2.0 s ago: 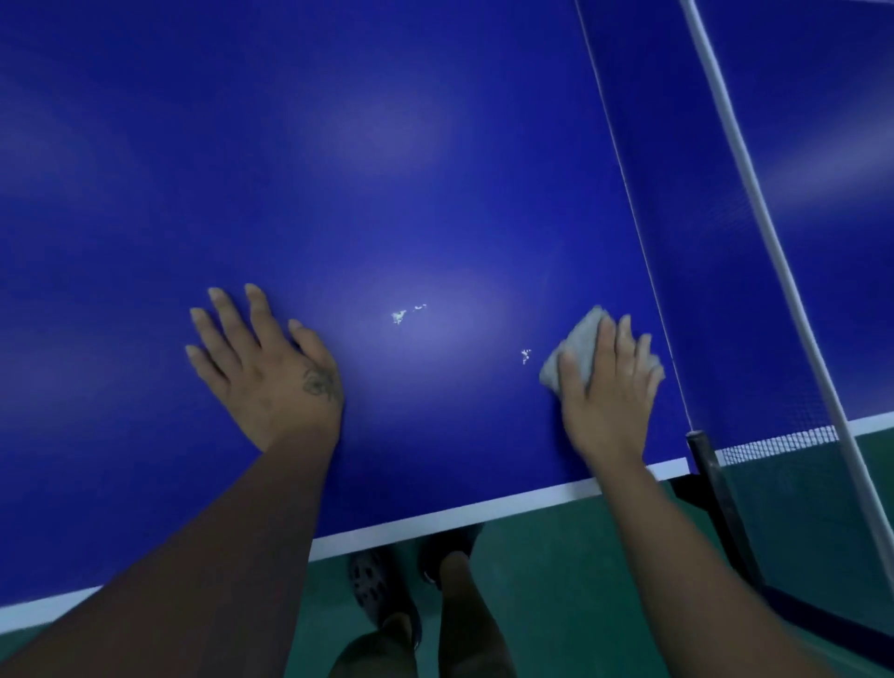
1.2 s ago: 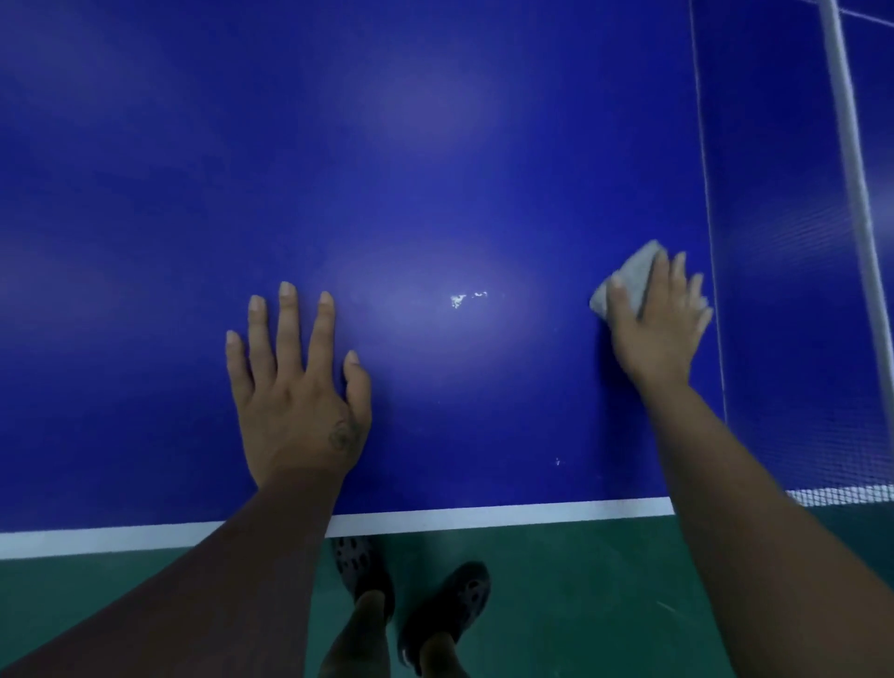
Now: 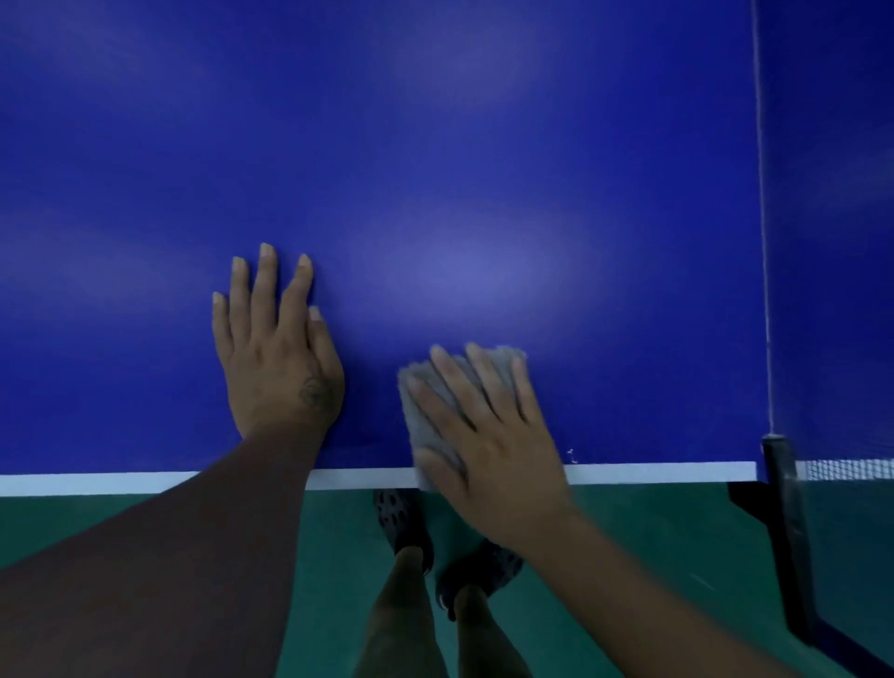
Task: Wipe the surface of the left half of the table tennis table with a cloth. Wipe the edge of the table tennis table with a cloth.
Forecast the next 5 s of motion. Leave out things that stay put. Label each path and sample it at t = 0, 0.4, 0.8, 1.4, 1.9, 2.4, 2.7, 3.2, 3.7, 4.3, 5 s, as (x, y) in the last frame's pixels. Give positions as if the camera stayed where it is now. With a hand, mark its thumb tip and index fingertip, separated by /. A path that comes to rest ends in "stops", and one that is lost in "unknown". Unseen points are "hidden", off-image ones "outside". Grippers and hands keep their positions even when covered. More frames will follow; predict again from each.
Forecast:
small light gray cloth: (461, 411) (451, 346) (521, 424) (581, 242) (526, 414) (535, 434) (711, 392) (464, 450) outside outside outside
left hand: (304, 306)/(290, 254) (304, 306)/(290, 256) (303, 310)/(287, 257) (304, 319)/(284, 263) (302, 314)/(286, 261) (305, 313)/(288, 262) (302, 313)/(288, 264) (314, 320)/(303, 272) (362, 652)/(374, 607) outside outside
right hand: (427, 439)/(428, 369) (403, 354)/(432, 291) (471, 422)/(525, 369) (535, 233)/(582, 193) (493, 388)/(556, 369) (498, 428)/(545, 380) (692, 360)/(752, 359) (429, 450)/(452, 402) outside outside outside

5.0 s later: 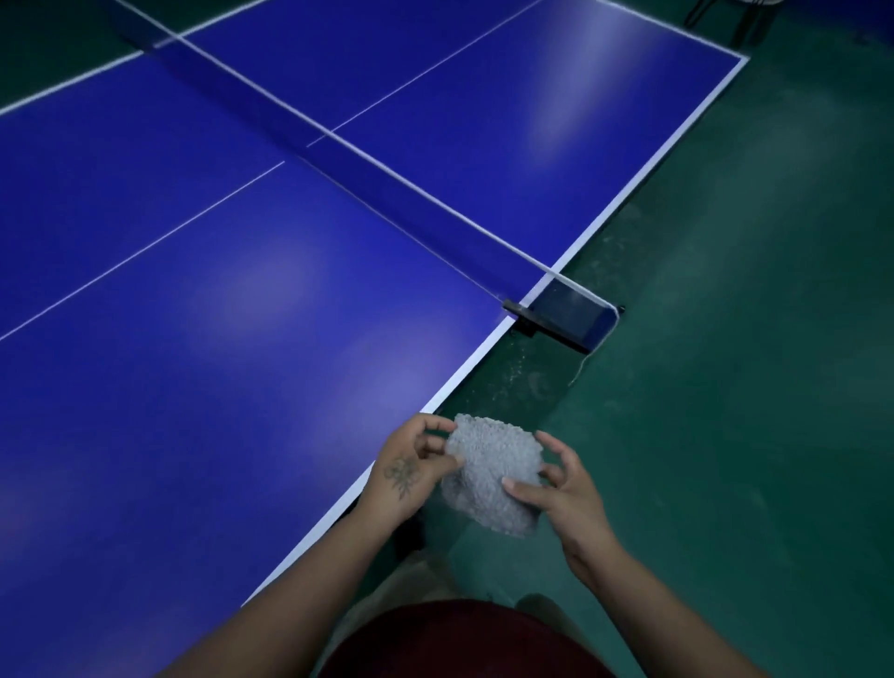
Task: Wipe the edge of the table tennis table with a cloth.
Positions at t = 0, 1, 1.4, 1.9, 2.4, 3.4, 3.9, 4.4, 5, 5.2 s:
small light gray cloth: (493, 474) (402, 321) (356, 425) (425, 299) (451, 364) (519, 375) (669, 384) (694, 364) (684, 279) (646, 288)
left hand: (458, 463)/(454, 437) (310, 406)/(283, 386) (297, 415)/(281, 387) (297, 416)/(281, 386) (297, 416)/(280, 386) (452, 366)/(457, 352) (648, 402)/(649, 347) (677, 372)/(674, 339) (666, 274)/(659, 270) (593, 245)/(594, 243)
right hand: (502, 488)/(531, 439) (383, 342)/(381, 322) (354, 449)/(329, 419) (403, 312)/(411, 289) (438, 386)/(432, 359) (531, 360)/(522, 351) (720, 365)/(664, 368) (701, 389)/(725, 355) (698, 267)/(709, 281) (652, 280)/(665, 301)

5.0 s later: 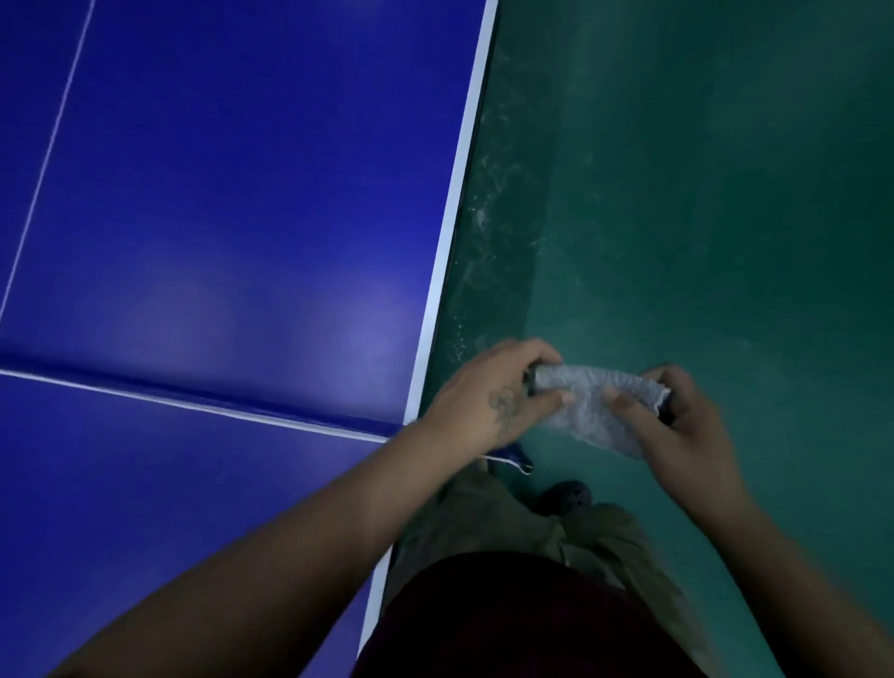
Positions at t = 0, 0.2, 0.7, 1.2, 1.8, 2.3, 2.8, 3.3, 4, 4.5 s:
small light gray cloth: (598, 404) (550, 370) (440, 364) (416, 369) (437, 257) (421, 360) (447, 207) (444, 224) (453, 190) (467, 111)
left hand: (569, 396)/(556, 370) (454, 313)/(453, 304) (388, 290)/(383, 262) (386, 294)/(381, 259) (379, 294)/(379, 260) (378, 294)/(378, 259) (382, 209)/(368, 183) (403, 135)/(377, 112) (400, 139)/(373, 114) (400, 141)/(374, 113)
right hand: (612, 390)/(636, 408) (554, 353)/(583, 382) (417, 366)/(435, 381) (409, 363)/(439, 358) (438, 247)/(441, 257) (421, 350)/(432, 354) (443, 199)/(444, 210) (444, 213)/(440, 226) (450, 175)/(456, 195) (466, 106)/(470, 116)

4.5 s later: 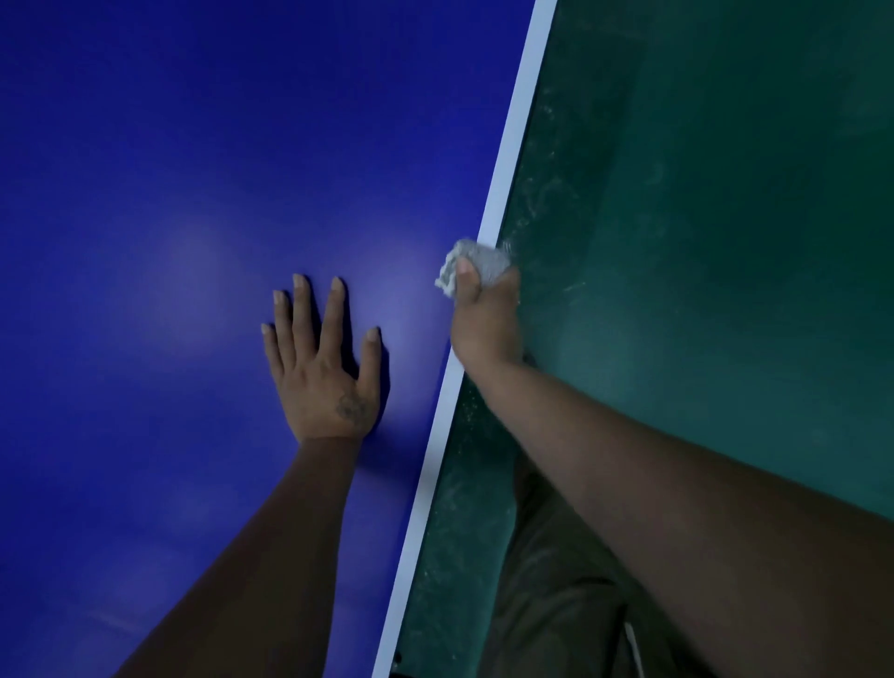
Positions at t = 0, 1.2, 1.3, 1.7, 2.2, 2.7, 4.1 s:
small light gray cloth: (472, 267) (527, 49) (538, 2) (519, 81) outside outside outside
left hand: (365, 327)/(326, 283) outside outside outside outside outside outside
right hand: (469, 266)/(478, 268) (526, 11)/(517, 55) outside/(545, 6) (511, 74)/(508, 71) outside outside outside

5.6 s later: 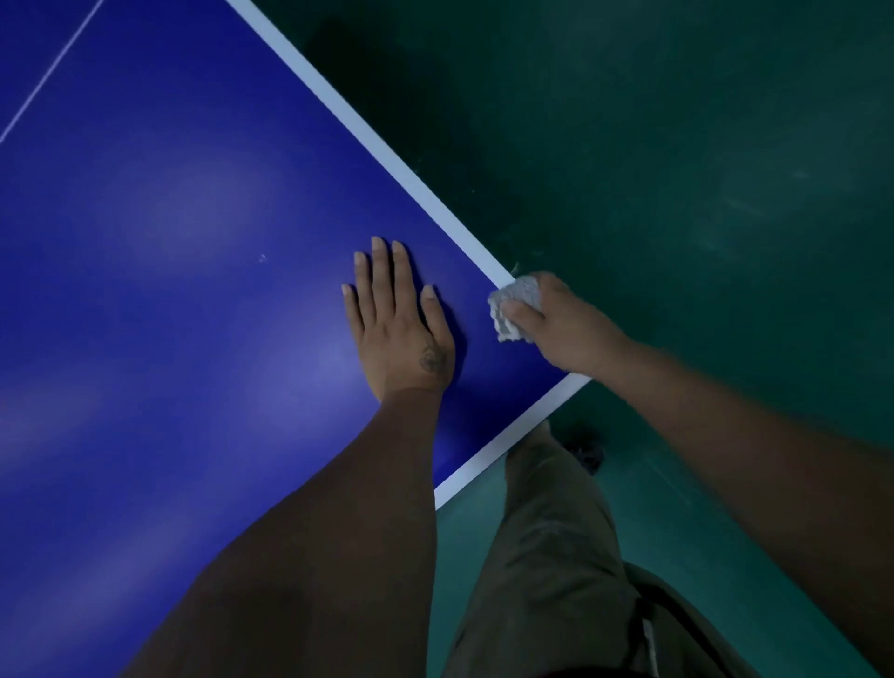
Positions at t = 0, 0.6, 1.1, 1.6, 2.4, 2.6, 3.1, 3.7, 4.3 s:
small light gray cloth: (515, 306) (530, 327) (457, 260) (507, 310) (504, 299) (426, 217) (465, 261) (340, 124) (280, 61)
left hand: (417, 288)/(384, 247) (332, 301)/(252, 316) (428, 116)/(389, 74) (306, 199)/(257, 182) (292, 206)/(241, 206) (293, 210)/(241, 205) (289, 205)/(240, 201) (290, 215)/(243, 208) (291, 221)/(244, 213)
right hand: (504, 299)/(518, 294) (518, 320)/(540, 279) (446, 251)/(474, 231) (498, 310)/(518, 276) (493, 302)/(512, 265) (421, 217)/(430, 228) (455, 263)/(468, 242) (324, 125)/(340, 124) (251, 43)/(296, 73)

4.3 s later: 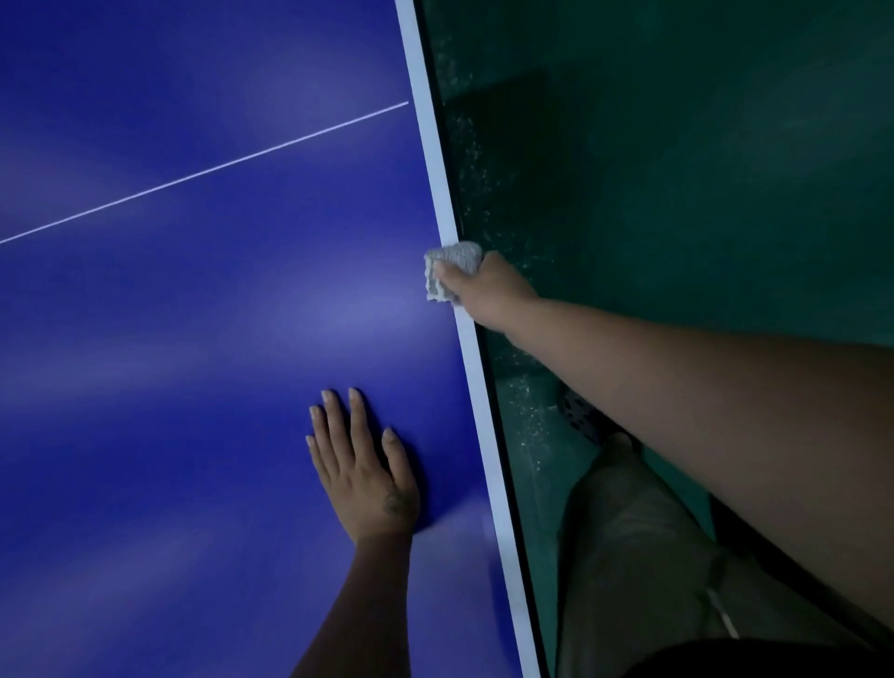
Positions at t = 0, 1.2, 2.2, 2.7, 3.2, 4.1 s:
small light gray cloth: (453, 270) (446, 236) (443, 238) outside (405, 19) outside
left hand: (378, 432)/(343, 397) (352, 79)/(314, 56) (346, 90)/(314, 58) (346, 90)/(315, 59) (348, 102)/(315, 70) outside
right hand: (435, 260)/(462, 272) (447, 244)/(439, 237) (430, 235)/(434, 249) outside (387, 1)/(403, 30) outside

